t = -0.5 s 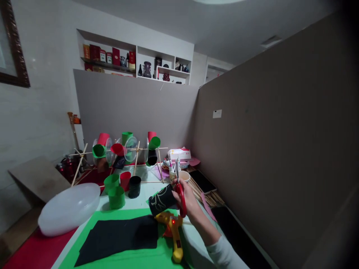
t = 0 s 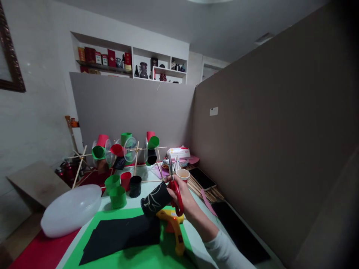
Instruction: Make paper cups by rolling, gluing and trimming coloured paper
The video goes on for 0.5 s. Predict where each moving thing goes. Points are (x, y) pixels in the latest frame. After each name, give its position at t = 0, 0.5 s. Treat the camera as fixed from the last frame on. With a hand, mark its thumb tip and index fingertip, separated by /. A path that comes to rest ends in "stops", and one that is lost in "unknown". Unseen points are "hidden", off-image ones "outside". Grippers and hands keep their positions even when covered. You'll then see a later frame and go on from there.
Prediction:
red-handled scissors: (175, 187) (175, 172)
black paper cup with gold pattern: (156, 200) (154, 187)
right hand: (162, 183)/(163, 182) (164, 173)/(164, 168)

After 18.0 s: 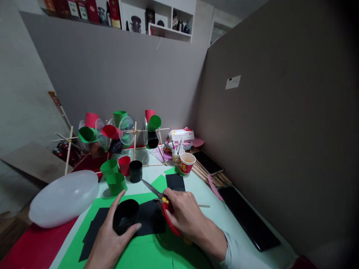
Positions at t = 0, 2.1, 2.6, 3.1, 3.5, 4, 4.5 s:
red-handled scissors: (165, 205) (204, 185) (222, 205) (212, 194) (207, 190) (212, 193) (212, 193)
black paper cup with gold pattern: (126, 217) (120, 216) (122, 218) (127, 219) (128, 219) (136, 221) (148, 199)
left hand: (139, 214)/(123, 191) (129, 217)/(138, 211) (137, 217)/(139, 206) (141, 221)/(140, 209) (139, 224)/(143, 209) (144, 227)/(140, 204) (132, 208)/(133, 200)
right hand: (166, 204)/(166, 206) (190, 178)/(192, 171) (216, 206)/(217, 197) (208, 195)/(209, 185) (202, 189)/(203, 180) (140, 231)/(137, 215) (155, 199)/(158, 198)

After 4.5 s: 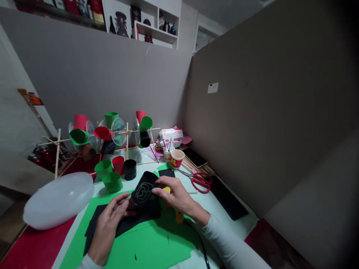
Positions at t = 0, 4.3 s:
black paper cup with gold pattern: (145, 190) (147, 169)
left hand: (130, 199)/(129, 194) (137, 207)/(146, 225)
right hand: (150, 189)/(153, 189) (150, 173)/(152, 169)

